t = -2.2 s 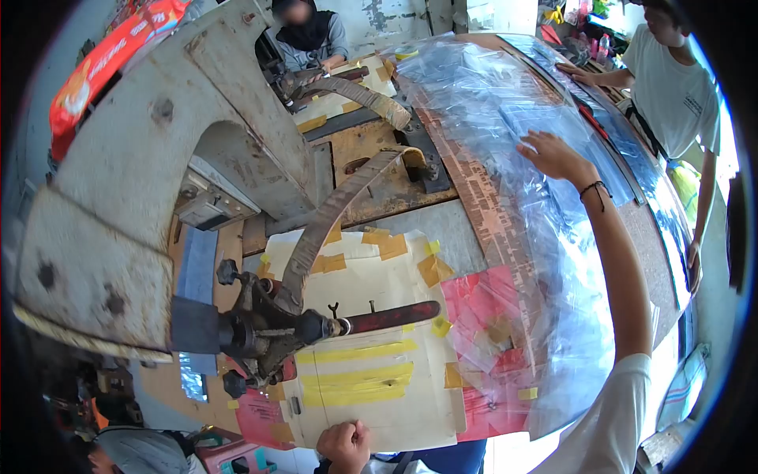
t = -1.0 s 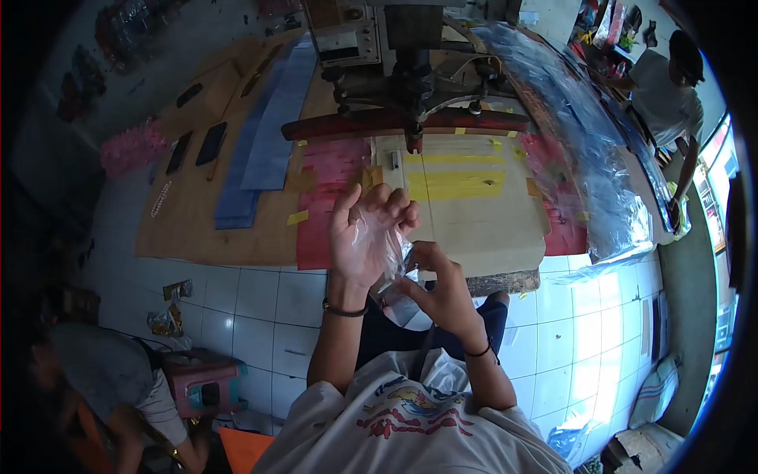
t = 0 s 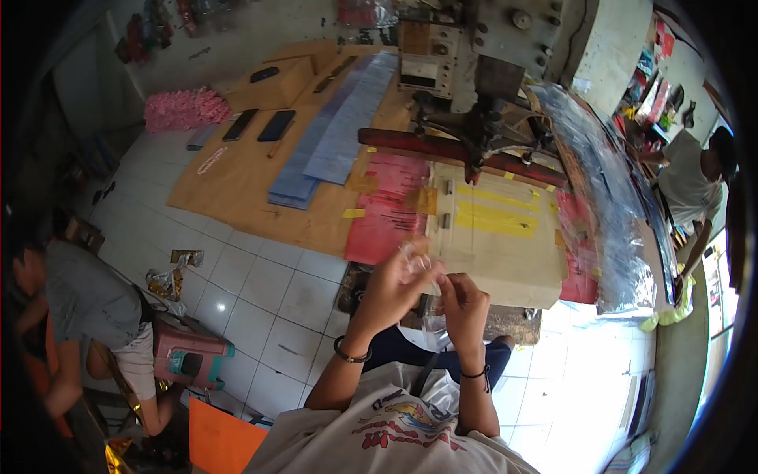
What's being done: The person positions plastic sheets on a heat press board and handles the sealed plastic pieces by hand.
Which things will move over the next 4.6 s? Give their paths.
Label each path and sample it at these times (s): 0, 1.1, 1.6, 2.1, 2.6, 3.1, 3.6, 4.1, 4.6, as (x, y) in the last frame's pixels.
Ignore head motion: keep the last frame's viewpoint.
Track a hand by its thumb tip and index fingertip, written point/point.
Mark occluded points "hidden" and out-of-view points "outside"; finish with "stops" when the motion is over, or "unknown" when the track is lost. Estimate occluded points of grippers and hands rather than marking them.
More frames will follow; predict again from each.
clear plastic sheet: (426, 284) (427, 304) (454, 283) (454, 296) (455, 267) (468, 246) (474, 243) (474, 245) (470, 254)
left hand: (428, 262)/(428, 237) (429, 196)/(422, 214) (419, 143)/(439, 197) (468, 232)/(469, 263) (451, 224)/(439, 203) (462, 271)/(465, 241) (462, 268)/(469, 242) (462, 263)/(465, 238) (459, 261)/(458, 241)
right hand: (440, 279)/(439, 282) (427, 352)/(428, 345) (441, 364)/(444, 358) (463, 295)/(450, 295) (484, 274)/(484, 271) (471, 234)/(475, 210) (468, 212)/(472, 191) (456, 203)/(461, 183) (459, 227)/(461, 205)

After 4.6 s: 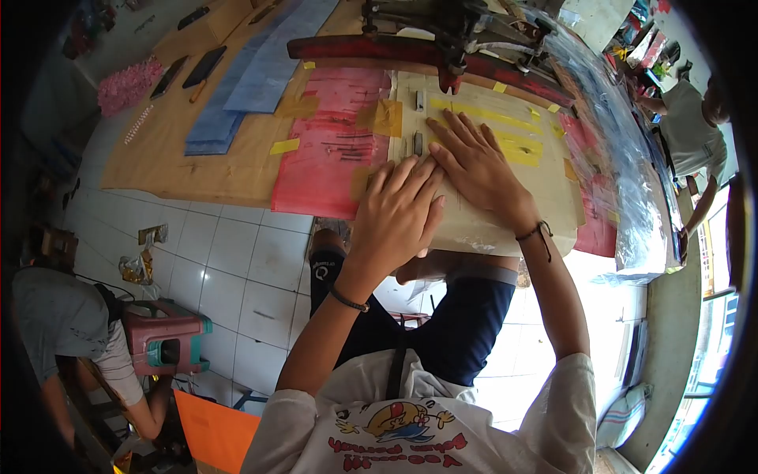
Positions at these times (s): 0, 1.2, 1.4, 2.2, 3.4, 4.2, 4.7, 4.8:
clear plastic sheet: (456, 190) (458, 189) (457, 185) (469, 178) (462, 195) (460, 186) stops
left hand: (441, 201)/(437, 171) (443, 201)/(437, 164) (448, 203)/(436, 166) (443, 201)/(432, 165) (434, 221)/(424, 184) (422, 237)/(425, 203) stops
right hand: (437, 151)/(437, 121) (456, 155)/(458, 125) (454, 160)/(456, 126) (512, 157)/(499, 148) (489, 201)/(488, 177) (482, 200)/(487, 175) (481, 199)/(484, 173) (481, 188)/(483, 164)

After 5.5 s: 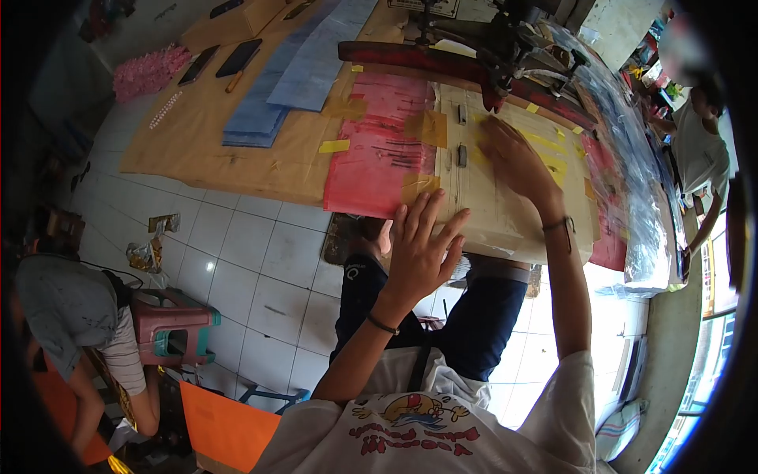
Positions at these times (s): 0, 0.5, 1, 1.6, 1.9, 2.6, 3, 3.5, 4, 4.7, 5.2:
right hand: (486, 144)/(485, 124) (474, 119)/(465, 98) (483, 134)/(478, 115) (510, 167)/(508, 143) (511, 167)/(509, 142) (513, 168)/(512, 144) (516, 170)/(514, 148) (516, 169)/(514, 149) (517, 171)/(514, 150) (517, 171)/(514, 150) (481, 128)/(470, 110)

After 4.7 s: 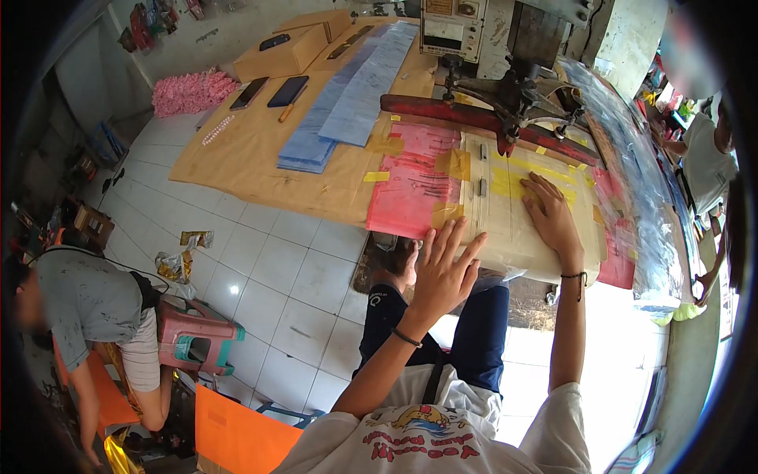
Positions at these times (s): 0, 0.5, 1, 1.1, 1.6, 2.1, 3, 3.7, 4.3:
right hand: (529, 200)/(527, 182) (499, 164)/(490, 148) (503, 163)/(486, 136) (504, 164)/(486, 137) (503, 166)/(493, 144) (560, 225)/(559, 209) (569, 236)/(566, 228) (440, 338)/(442, 330) (433, 344)/(432, 338)

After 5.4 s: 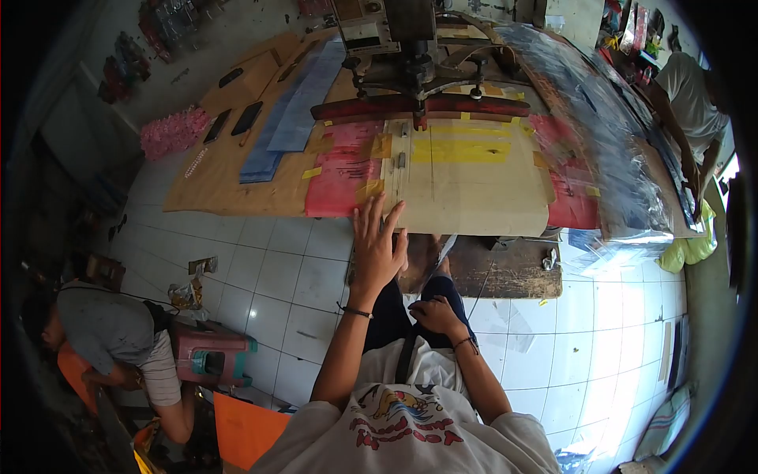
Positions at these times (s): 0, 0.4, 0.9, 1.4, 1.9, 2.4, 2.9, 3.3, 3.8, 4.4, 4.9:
right hand: (412, 313)/(411, 310) (414, 314)/(413, 312) (413, 314)/(412, 312) (412, 309)/(410, 306) (436, 164)/(432, 150) (427, 192)/(430, 167) (440, 158)/(447, 148) (434, 176)/(435, 162) (420, 185)/(427, 157) (429, 180)/(439, 150) (414, 171)/(421, 146)

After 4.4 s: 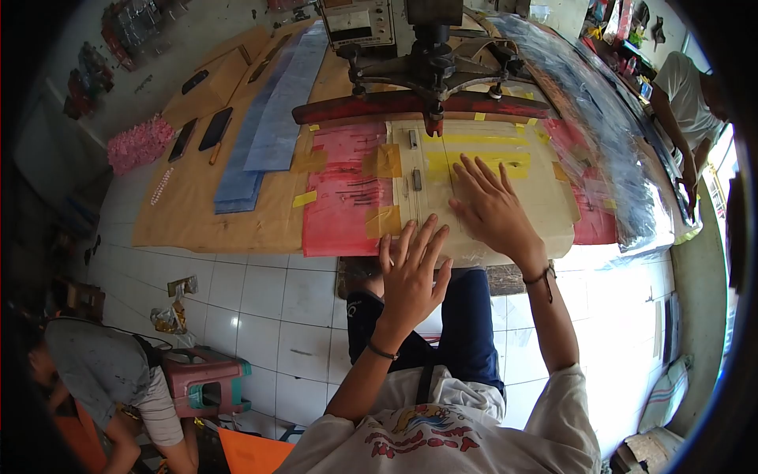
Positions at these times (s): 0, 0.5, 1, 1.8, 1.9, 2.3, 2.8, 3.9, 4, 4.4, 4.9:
left hand: (446, 262)/(443, 228) (455, 256)/(446, 223) (461, 234)/(446, 202) (434, 232)/(429, 207) stops
right hand: (455, 206)/(462, 168) (435, 195)/(439, 162) (474, 209)/(473, 178) (460, 162)/(455, 137) (459, 160)/(455, 135) (454, 159)/(451, 135) (452, 163)/(449, 140) (454, 165)/(450, 145) (455, 164)/(449, 144) (457, 161)/(450, 143) (463, 160)/(457, 149)

